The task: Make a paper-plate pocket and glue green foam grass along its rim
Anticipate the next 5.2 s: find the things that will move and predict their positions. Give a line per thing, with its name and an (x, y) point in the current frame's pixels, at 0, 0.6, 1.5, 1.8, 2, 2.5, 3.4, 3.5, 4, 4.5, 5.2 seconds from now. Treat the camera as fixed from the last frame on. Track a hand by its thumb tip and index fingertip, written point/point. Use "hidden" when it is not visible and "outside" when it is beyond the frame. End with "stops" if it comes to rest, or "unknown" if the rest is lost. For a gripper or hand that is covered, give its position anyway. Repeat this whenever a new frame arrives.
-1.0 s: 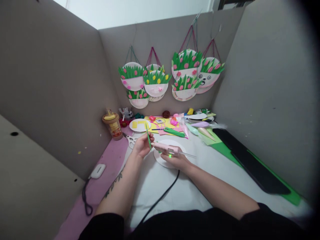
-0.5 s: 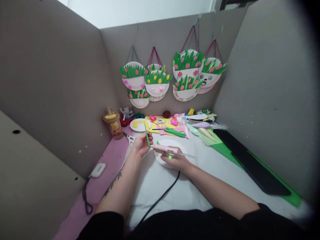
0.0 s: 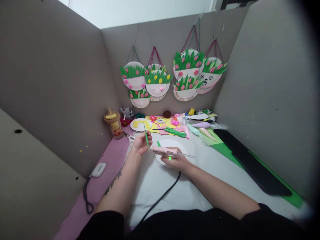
pink hot glue gun: (168, 153) (168, 153) (188, 137) (190, 135) (194, 133) (194, 133) stops
white paper-plate pocket: (169, 154) (169, 154) (171, 153) (171, 151) (171, 145) (167, 144) stops
green foam grass blade: (146, 137) (147, 136) (153, 139) (153, 139) (151, 136) (153, 130) (152, 135) stops
left hand: (148, 132)/(147, 132) (148, 130)/(147, 132) (153, 136)/(152, 138) (154, 136)/(152, 137) (150, 132)/(149, 134) (154, 134)/(154, 135) (157, 140)/(158, 142) (156, 140)/(157, 142) (156, 141)/(156, 143) (156, 141)/(156, 144) (156, 140)/(147, 131)
right hand: (163, 158)/(158, 154) (163, 159)/(158, 156) (184, 146)/(186, 147) (185, 145)/(185, 142) (184, 141)/(186, 139) (183, 138)/(184, 135) stops

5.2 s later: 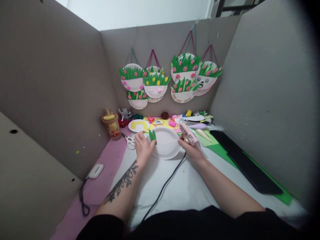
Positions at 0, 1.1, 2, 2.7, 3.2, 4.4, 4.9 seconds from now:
pink hot glue gun: (189, 135) (189, 137) (195, 133) (195, 132) (187, 137) hidden (195, 132)
white paper-plate pocket: (165, 143) (164, 143) (167, 137) (167, 136) (166, 148) (165, 152) (166, 152)
green foam grass blade: (151, 136) (150, 137) (156, 129) (157, 130) (155, 140) (156, 144) hidden
left hand: (154, 141)/(145, 132) (155, 144)/(148, 130) (159, 142)/(151, 132) (152, 141)/(155, 141) (152, 148)/(147, 156) (149, 147)/(148, 148) (167, 135)/(169, 136)
right hand: (179, 139)/(181, 137) (179, 140)/(181, 135) (183, 136)/(187, 133) (183, 136)/(186, 134) (180, 142)/(181, 141) unknown

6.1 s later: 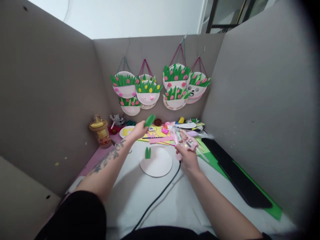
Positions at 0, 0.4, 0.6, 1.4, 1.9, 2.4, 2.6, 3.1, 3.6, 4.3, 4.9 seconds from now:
pink hot glue gun: (185, 141) (182, 145) (181, 145) (177, 146) (165, 156) (163, 162) (162, 164) (158, 167) (158, 167) (158, 168) (157, 171)
bunch of green foam grass blades: (150, 121) (134, 151) (133, 152) (125, 156) stops
green foam grass blade: hidden hidden hidden (126, 144) (147, 156) (141, 154) (139, 156) (138, 157) (138, 157) (137, 156) (134, 154)
left hand: (146, 130)/(147, 129) (133, 157)/(133, 150) (132, 156)/(131, 153) (132, 149)/(129, 145) (146, 153)/(144, 157) (141, 149)/(141, 151) (141, 150)/(139, 151) (141, 151)/(140, 152) (141, 151)/(140, 152) (140, 150)/(138, 151) (137, 148)/(135, 149)
right hand: (176, 145)/(179, 144) (172, 147)/(175, 146) (171, 148)/(174, 146) (167, 150)/(170, 148) (155, 161)/(157, 157) unknown

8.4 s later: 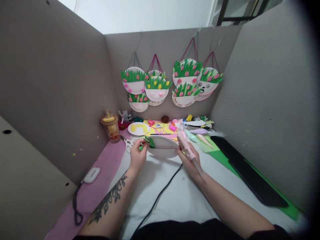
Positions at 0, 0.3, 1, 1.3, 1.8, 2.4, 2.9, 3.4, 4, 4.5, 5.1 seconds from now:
green foam grass blade: (150, 143) (151, 143) (151, 142) (150, 142) (150, 141) (156, 138) stops
left hand: (147, 143)/(148, 142) (149, 144)/(150, 144) (151, 147)/(152, 148) (151, 146)/(152, 148) (151, 146)/(151, 148) (153, 145)/(150, 147) (155, 144)/(151, 139) (156, 147)/(152, 140) (154, 146)/(147, 140) stops

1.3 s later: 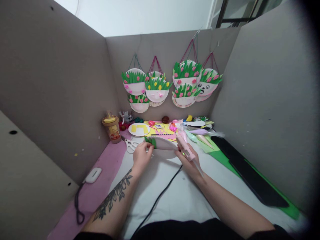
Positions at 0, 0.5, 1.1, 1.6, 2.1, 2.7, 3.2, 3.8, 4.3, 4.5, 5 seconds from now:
pink hot glue gun: (185, 145) (187, 145) (191, 144) (192, 144) (192, 143) (191, 143) (191, 144) (188, 144) (192, 142) (192, 142) (194, 141)
green foam grass blade: (151, 142) (151, 141) (156, 139) (155, 140) (156, 140) (155, 139) (155, 140) (154, 140) (158, 138) (158, 137) (160, 136)
green foam grass blade: (147, 141) (148, 140) (153, 137) (152, 139) (152, 139) (152, 139) (152, 139) (151, 139) (155, 137) stops
left hand: (152, 146)/(152, 148) (152, 146)/(152, 149) (154, 145)/(151, 147) (156, 144)/(152, 139) (157, 147)/(153, 140) (154, 146)/(148, 140) (157, 148)/(148, 139) (156, 146)/(147, 140) (157, 149)/(151, 142) (156, 148)/(151, 142) (154, 146)/(151, 147)
right hand: (177, 151)/(178, 144) (177, 150)/(179, 144) (181, 147)/(183, 142) (180, 146)/(182, 143) (180, 147)/(182, 143) (179, 148)/(180, 143) (180, 147)/(181, 142) (177, 148)/(177, 147) (181, 146)/(183, 142) (181, 146)/(182, 143) (183, 144)/(186, 141)

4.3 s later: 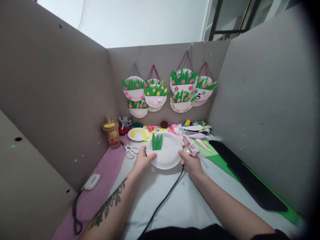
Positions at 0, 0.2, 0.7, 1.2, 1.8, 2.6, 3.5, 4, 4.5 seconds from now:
white paper-plate pocket: (165, 151) (164, 150) (166, 150) (165, 151) (166, 158) stops
green foam grass blade: (157, 143) (157, 142) (159, 141) (158, 143) (157, 150) stops
green foam grass blade: (154, 142) (154, 141) (155, 140) (155, 142) (154, 150) stops
left hand: (156, 154)/(150, 147) (155, 153)/(150, 147) (153, 151)/(150, 151) (151, 150)/(149, 153) (143, 157)/(138, 151) (141, 155)/(140, 154) (140, 158)/(140, 156) (143, 158)/(141, 157) (141, 155)/(138, 156)

